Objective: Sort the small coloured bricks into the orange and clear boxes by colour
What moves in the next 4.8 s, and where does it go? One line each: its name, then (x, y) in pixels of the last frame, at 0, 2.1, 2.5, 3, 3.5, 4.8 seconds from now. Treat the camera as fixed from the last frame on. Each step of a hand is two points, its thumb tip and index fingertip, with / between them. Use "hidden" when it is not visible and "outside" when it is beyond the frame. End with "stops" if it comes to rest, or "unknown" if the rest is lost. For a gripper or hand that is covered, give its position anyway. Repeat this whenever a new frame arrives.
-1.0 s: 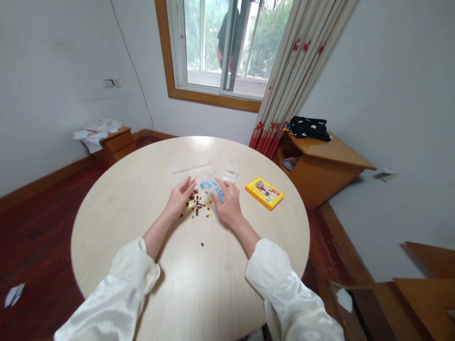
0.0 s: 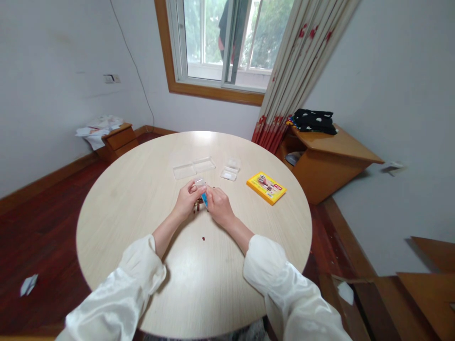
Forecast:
clear plastic box: (202, 191) (145, 185) (153, 185) (165, 178) stops
orange hinged box: (266, 188) (266, 188) (266, 188) (266, 188) (263, 186) (199, 183)
left hand: (206, 187)/(204, 182) (139, 187)/(128, 179) (159, 191)/(148, 180) (163, 184)/(162, 175) (184, 193)/(189, 193) (186, 191)/(186, 184)
right hand: (206, 191)/(200, 188) (233, 209)/(229, 210) (240, 223)/(244, 205) (235, 191)/(241, 177) (257, 194)/(268, 181) (218, 178)/(215, 179)

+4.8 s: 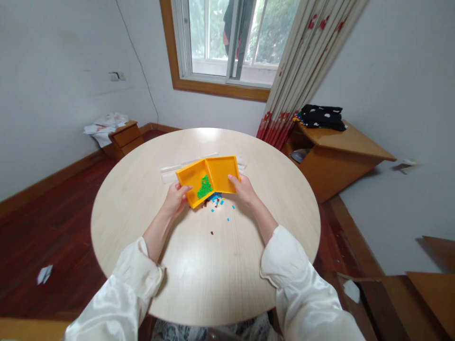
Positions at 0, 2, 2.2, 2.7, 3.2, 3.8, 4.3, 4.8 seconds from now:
orange hinged box: (208, 178) (118, 201) (121, 203) (127, 191) (132, 196) (135, 183) stops
left hand: (194, 187)/(194, 180) (117, 212)/(91, 191) (115, 210)/(84, 196) (106, 179)/(98, 179) (132, 201)/(118, 186) (165, 187)/(160, 176) (180, 180)/(182, 170) (185, 177)/(186, 169)
right hand: (226, 174)/(223, 175) (219, 190)/(214, 185) (220, 191)/(214, 185) (218, 194)/(211, 192) (205, 210)/(200, 193) (222, 190)/(218, 182) (232, 173)/(228, 164) (223, 166)/(220, 162)

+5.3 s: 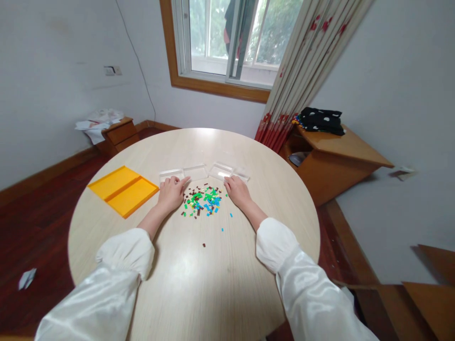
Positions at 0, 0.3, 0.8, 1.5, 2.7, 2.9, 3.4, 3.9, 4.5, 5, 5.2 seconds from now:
small clear box with white label: (242, 176) (243, 179) (244, 187) stops
left hand: (182, 187)/(188, 177) (184, 190)/(188, 180) (186, 193)/(192, 184) (205, 216)/(202, 197) (188, 219)/(185, 200) (174, 231)/(158, 203) (181, 239)/(164, 216) (183, 242)/(169, 215) (185, 245)/(181, 213) (176, 197)/(176, 204) (187, 188)/(185, 198)
right hand: (225, 183)/(224, 179) (228, 188)/(225, 184) (225, 194)/(221, 184) (202, 229)/(203, 205) (208, 214)/(213, 194) (229, 228)/(242, 199) (226, 241)/(237, 216) (226, 243)/(235, 216) (223, 243)/(223, 214) (212, 230)/(208, 221) (206, 226)/(201, 219)

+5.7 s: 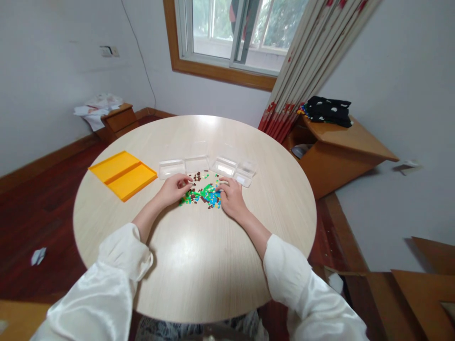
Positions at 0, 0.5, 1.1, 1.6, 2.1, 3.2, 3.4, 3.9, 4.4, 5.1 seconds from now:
left hand: (193, 185)/(193, 183) (196, 192)/(198, 190) (191, 188)/(198, 190) (193, 189)/(197, 190) (195, 190)/(200, 189) (199, 189)/(203, 187) (195, 181)/(199, 182) (181, 166)/(183, 172) (185, 169)/(187, 172) (188, 171)/(185, 171)
right hand: (223, 192)/(213, 192) (223, 195)/(214, 200) (222, 194)/(214, 197) (204, 205)/(203, 205) (205, 205)/(205, 209) (215, 191)/(210, 189) (217, 188)/(214, 193) (220, 187)/(213, 185) (215, 189)/(210, 178) (243, 183)/(233, 179)

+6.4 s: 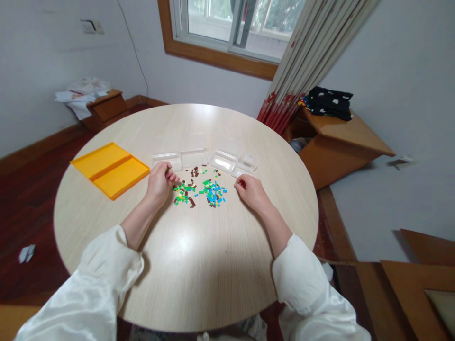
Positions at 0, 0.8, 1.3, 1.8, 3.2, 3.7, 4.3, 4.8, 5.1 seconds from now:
small green brick: hidden (163, 167) (175, 165) (185, 168) (194, 176) (194, 177) (175, 163) (176, 164) (180, 167)
left hand: (170, 165)/(169, 168) (164, 160)/(163, 172) (177, 164)/(176, 165) (185, 167)/(185, 168) (195, 176)/(194, 179) (195, 178)/(194, 180) (177, 163)/(175, 166) (177, 163)/(175, 167) (182, 165)/(179, 169)
right hand: (237, 185)/(235, 187) (225, 185)/(221, 185) (220, 180)/(216, 181) (214, 169)/(210, 170) (194, 178)/(195, 177) (193, 181)/(195, 179) (181, 195)/(179, 191) (179, 200)/(176, 203) (199, 180)/(193, 180)

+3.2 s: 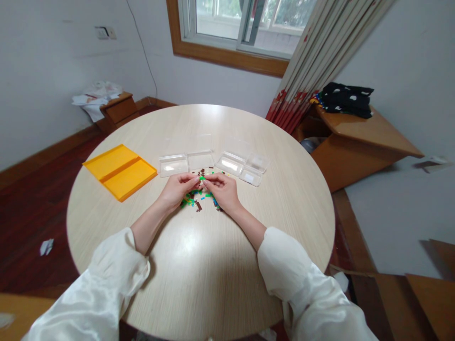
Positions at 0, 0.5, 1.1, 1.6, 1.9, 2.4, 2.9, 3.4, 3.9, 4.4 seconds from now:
small green brick: (201, 178) (201, 180) (182, 165) (183, 166) (187, 169) (193, 174) (194, 179) (196, 183) stops
left hand: (202, 179)/(201, 181) (202, 181)/(201, 182) (184, 165)/(182, 167) (184, 165)/(182, 169) (189, 168)/(186, 171) (193, 172)/(187, 177) (198, 176)/(190, 177) (201, 178)/(195, 179) stops
right hand: (201, 181)/(202, 179) (200, 184)/(202, 182) (188, 197)/(186, 193) (186, 202)/(183, 206) (206, 182)/(200, 182) (206, 178)/(204, 176) (203, 179)/(203, 178) (197, 186)/(201, 182) stops

